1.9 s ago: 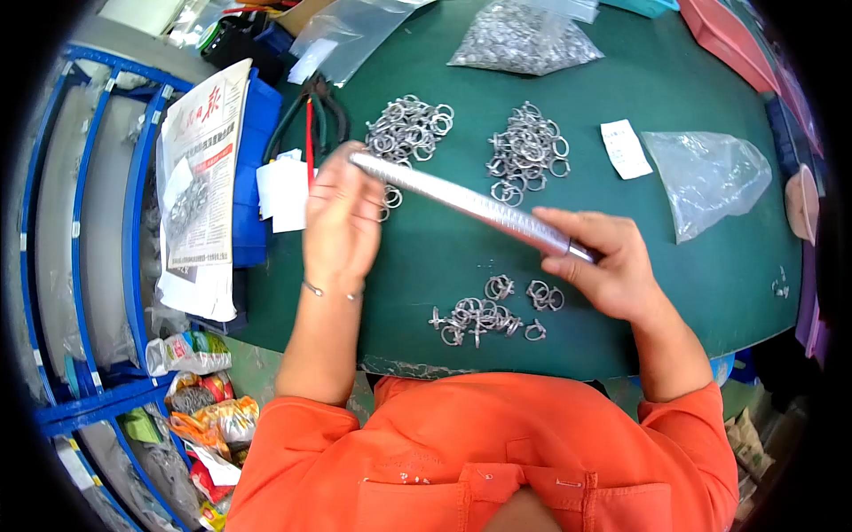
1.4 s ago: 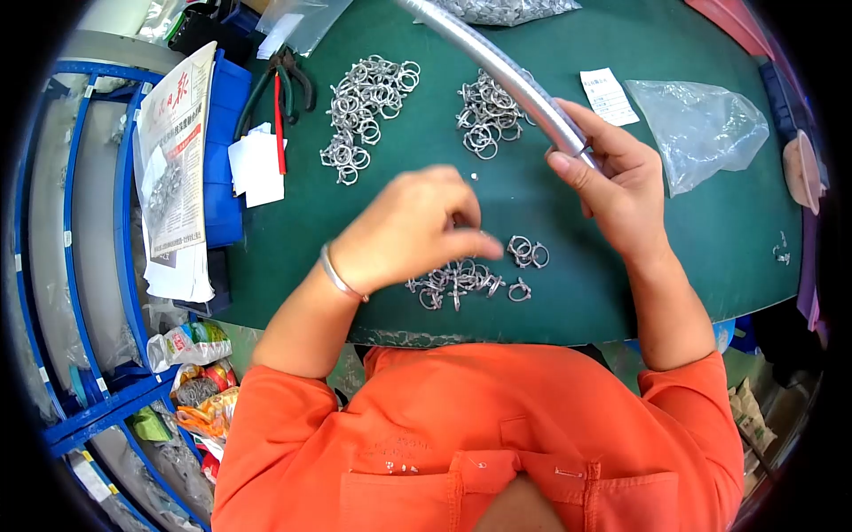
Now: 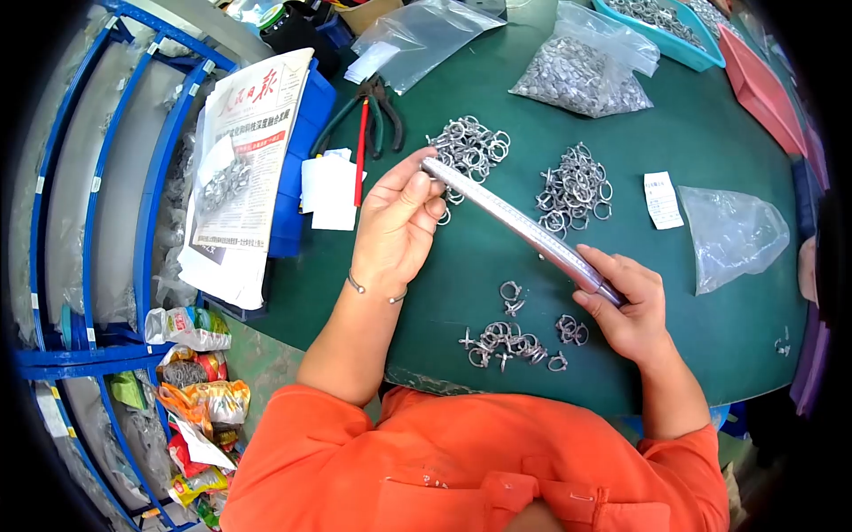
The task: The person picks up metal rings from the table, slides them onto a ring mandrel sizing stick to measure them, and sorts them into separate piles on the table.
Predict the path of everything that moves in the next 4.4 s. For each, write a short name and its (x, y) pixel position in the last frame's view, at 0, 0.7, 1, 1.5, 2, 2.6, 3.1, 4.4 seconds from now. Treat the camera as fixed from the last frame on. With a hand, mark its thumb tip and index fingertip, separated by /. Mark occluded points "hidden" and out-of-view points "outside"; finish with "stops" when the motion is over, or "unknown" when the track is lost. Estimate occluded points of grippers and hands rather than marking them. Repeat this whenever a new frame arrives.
silver ring mandrel: (524, 227) (518, 230) (511, 232) (548, 202) (543, 207) (521, 228) (509, 238) (517, 231)
silver metal ring: (430, 168) (496, 217) (494, 219) hidden hidden hidden hidden hidden
silver metal ring: (510, 290) (510, 290) (510, 290) (510, 290) (513, 275) (424, 166) (491, 222) (464, 202)
left hand: (413, 175)/(431, 151) (487, 227)/(496, 192) (482, 225)/(486, 190) (487, 243)/(484, 228) (501, 269)/(504, 265) (398, 165)/(416, 152) (488, 244)/(495, 207) (444, 197)/(467, 187)
right hand: (579, 294)/(583, 247) (580, 295)/(581, 252) (578, 297)/(580, 253) (595, 277)/(602, 232) (590, 280)/(596, 232) (580, 293)/(582, 246) (579, 300)/(579, 255) (594, 302)/(565, 274)

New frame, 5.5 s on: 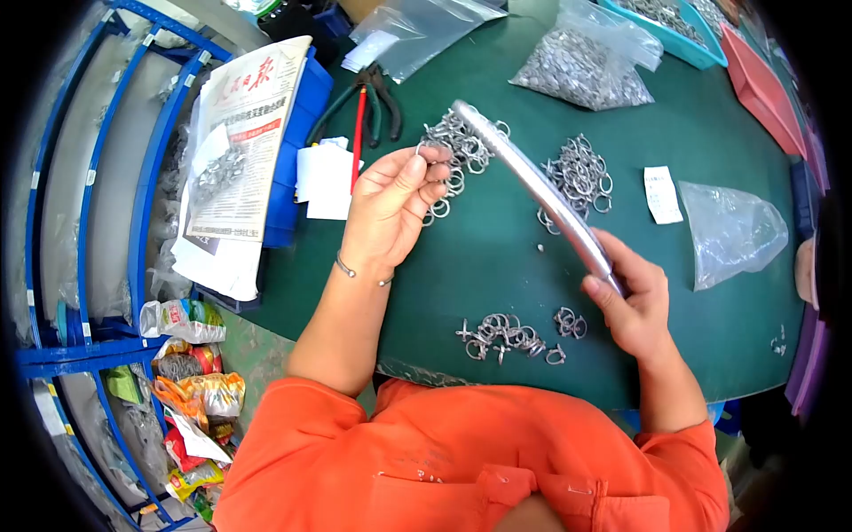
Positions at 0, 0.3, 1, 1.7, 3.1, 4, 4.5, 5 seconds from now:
silver ring mandrel: (546, 193) (513, 228) (513, 228) (605, 152) (581, 263) (474, 289) (585, 277) (633, 271)
silver metal ring: (431, 153) (444, 176) (411, 159) (505, 204) hidden hidden hidden hidden
silver metal ring: hidden hidden hidden hidden (462, 302) (466, 283) (571, 258) hidden
left hand: (412, 159)/(429, 150) (438, 186)/(440, 156) (415, 176)/(425, 153) (506, 210)/(507, 179) (461, 291)/(468, 290) (462, 310)/(471, 269) (567, 256)/(575, 232) (536, 265)/(534, 249)
right hand: (585, 281)/(591, 235) (577, 298)/(578, 249) (576, 301)/(579, 249) (619, 250)/(628, 203) (596, 362)/(615, 317) (549, 350)/(545, 307) (615, 375)/(613, 332) (637, 364)/(646, 322)

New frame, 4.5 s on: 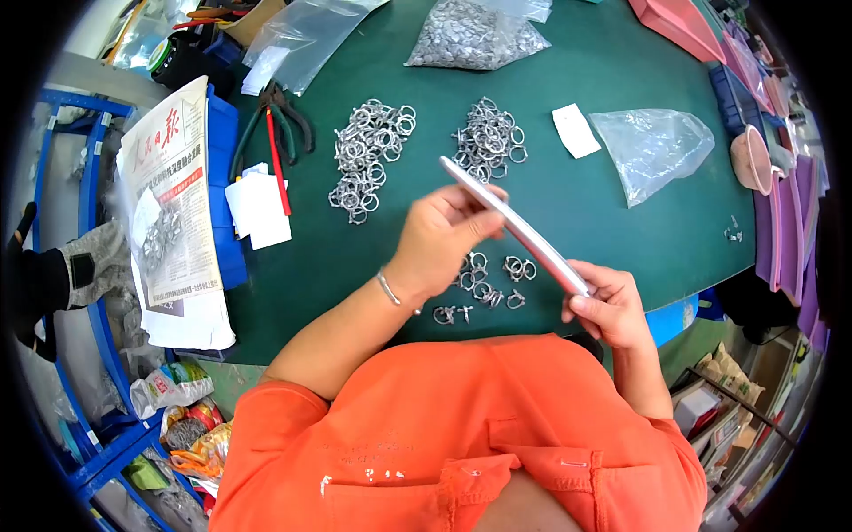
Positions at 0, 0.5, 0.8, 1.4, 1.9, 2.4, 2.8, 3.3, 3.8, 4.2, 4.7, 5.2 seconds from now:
silver ring mandrel: (519, 226) (562, 208) (537, 210) (516, 239) (478, 256) (453, 261) (562, 219) (522, 240) (491, 241) (471, 252) (488, 241) (531, 209)
silver metal ring: hidden hidden (465, 253) (425, 220) (421, 228) (446, 258) hidden hidden hidden hidden hidden hidden
silver metal ring: hidden hidden hidden (459, 252) (459, 252) (459, 252) (459, 252) (438, 214) (408, 188) (459, 241) (403, 194) hidden
left hand: (496, 215)/(497, 191) (471, 229)/(465, 216) (465, 257)/(461, 248) (406, 222)/(419, 222) (407, 228)/(398, 197) (452, 280)/(450, 247) (477, 190)/(470, 162) (432, 205)/(441, 199) (401, 201)/(410, 175) (457, 262)/(460, 227) (409, 206)/(408, 183) (451, 274)/(445, 260)
right hand: (572, 303)/(560, 266) (591, 288)/(589, 249) (575, 289)/(574, 249) (564, 305)/(558, 265) (547, 304)/(540, 262) (534, 301)/(525, 262) (590, 291)/(597, 250) (567, 299)/(569, 259) (552, 295)/(551, 252) (542, 298)/(539, 257) (542, 298)/(538, 255) (563, 281)/(566, 241)

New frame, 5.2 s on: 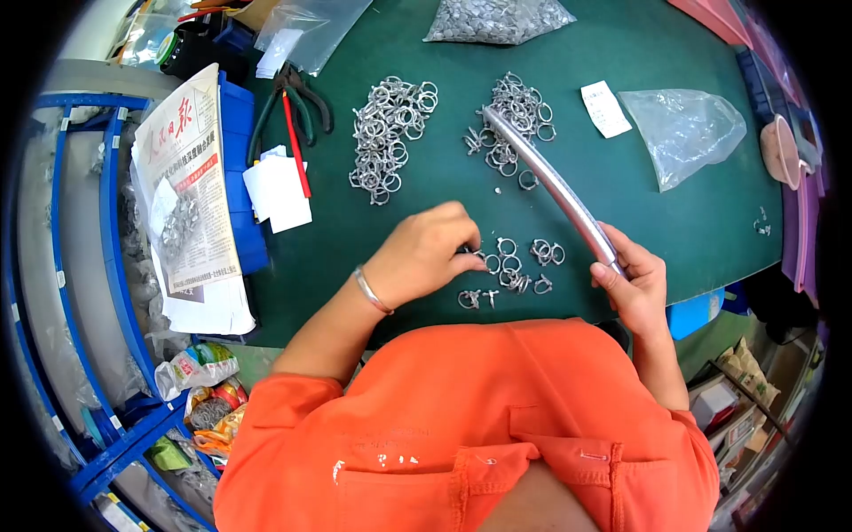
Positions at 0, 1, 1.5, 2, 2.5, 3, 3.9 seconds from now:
silver ring mandrel: (560, 190) (524, 239) (489, 239) (511, 230) (543, 207) (540, 211) (532, 236)
silver metal ring: (478, 257) (436, 192) (475, 232) (407, 182) hidden hidden hidden
silver metal ring: hidden hidden hidden hidden hidden (478, 278) (436, 189)
left hand: (477, 258)/(471, 243) (428, 209)/(433, 185) (473, 255)/(474, 218) (418, 198)/(410, 175) (503, 265)/(493, 252) (479, 274)/(478, 262) (417, 174)/(432, 173)
right hand: (592, 268)/(596, 225) (580, 293)/(578, 251) (566, 283)/(559, 245) (570, 295)/(564, 249) (587, 277)/(594, 231) (587, 275)/(592, 230) (588, 295)/(588, 252)

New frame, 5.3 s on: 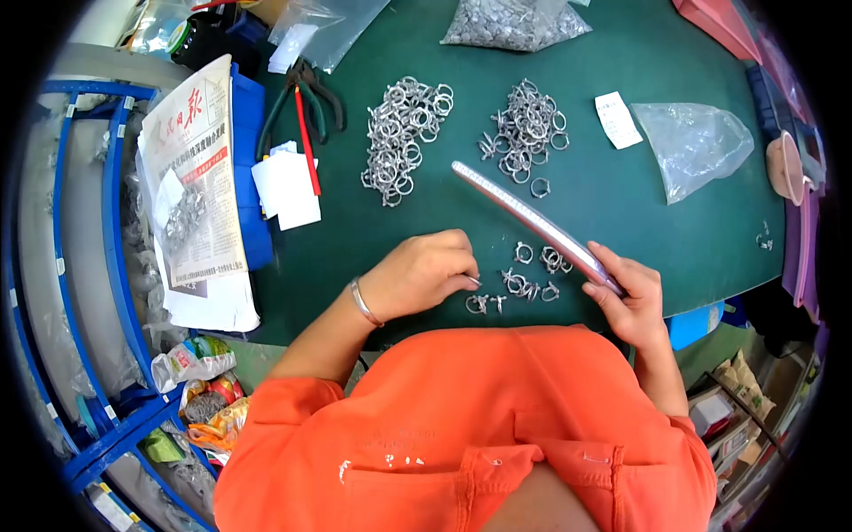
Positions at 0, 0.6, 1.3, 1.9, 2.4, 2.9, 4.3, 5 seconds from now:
silver ring mandrel: (541, 223) (503, 235) (595, 194) (567, 216) (516, 234) (548, 221) (521, 238) (545, 228)
silver metal ring: (473, 281) (482, 218) (509, 157) hidden hidden hidden hidden hidden
silver metal ring: (523, 253) (523, 253) (523, 253) (495, 183) (501, 220) (384, 159) hidden hidden
silver metal ring: hidden hidden hidden hidden hidden hidden (492, 224) (545, 222)
left hand: (471, 287)/(468, 274) (479, 244)/(478, 205) (501, 168)/(500, 138) (479, 187)/(488, 184) (495, 240)/(491, 188) (399, 168)/(381, 141) (487, 240)/(477, 172) (538, 236)/(544, 210)
right hand: (589, 287)/(593, 244) (570, 290)/(569, 247) (614, 275)/(624, 235) (604, 289)/(614, 244) (580, 289)/(583, 247) (595, 286)/(599, 245) (581, 293)/(584, 250) (595, 290)/(602, 244)

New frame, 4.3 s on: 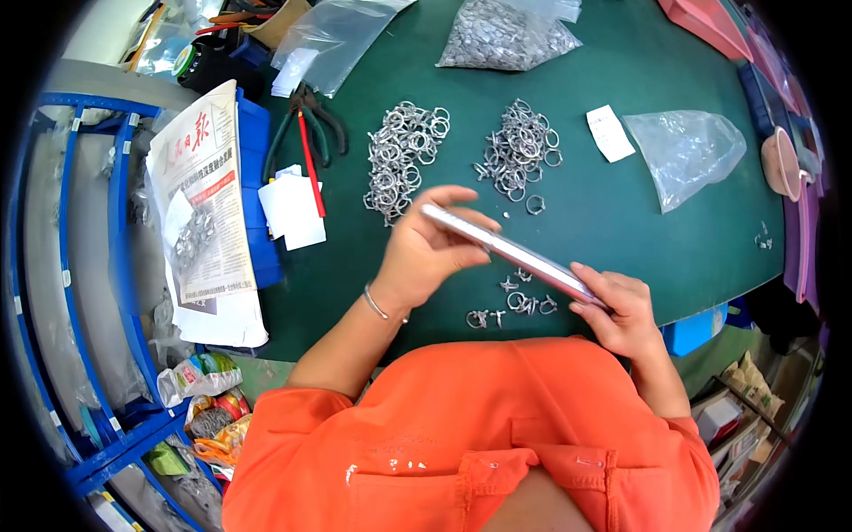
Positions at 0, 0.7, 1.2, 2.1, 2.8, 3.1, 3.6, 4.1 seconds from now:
silver ring mandrel: (516, 254) (540, 244) (592, 220) (523, 247) (552, 233) (555, 229) (550, 237) (508, 251)
silver metal ring: (487, 242) (539, 238) hidden hidden hidden hidden hidden hidden
silver metal ring: hidden hidden (528, 271) (508, 231) hidden hidden hidden hidden
silver metal ring: hidden hidden (518, 267) (518, 267) (518, 267) (521, 270) (463, 199) (494, 242)
left hand: (484, 258)/(472, 193) (532, 252)/(538, 226) (531, 229)/(536, 204) (494, 249)/(488, 197) (398, 178)/(385, 150) (523, 279)/(521, 262) (446, 201)/(461, 178) (486, 261)/(497, 224)
right hand: (577, 305)/(577, 263) (591, 301)/(595, 257) (623, 300)/(624, 259) (588, 300)/(586, 257) (595, 294)/(599, 252) (598, 293)/(604, 249) (595, 299)/(600, 255) (579, 300)/(577, 258)

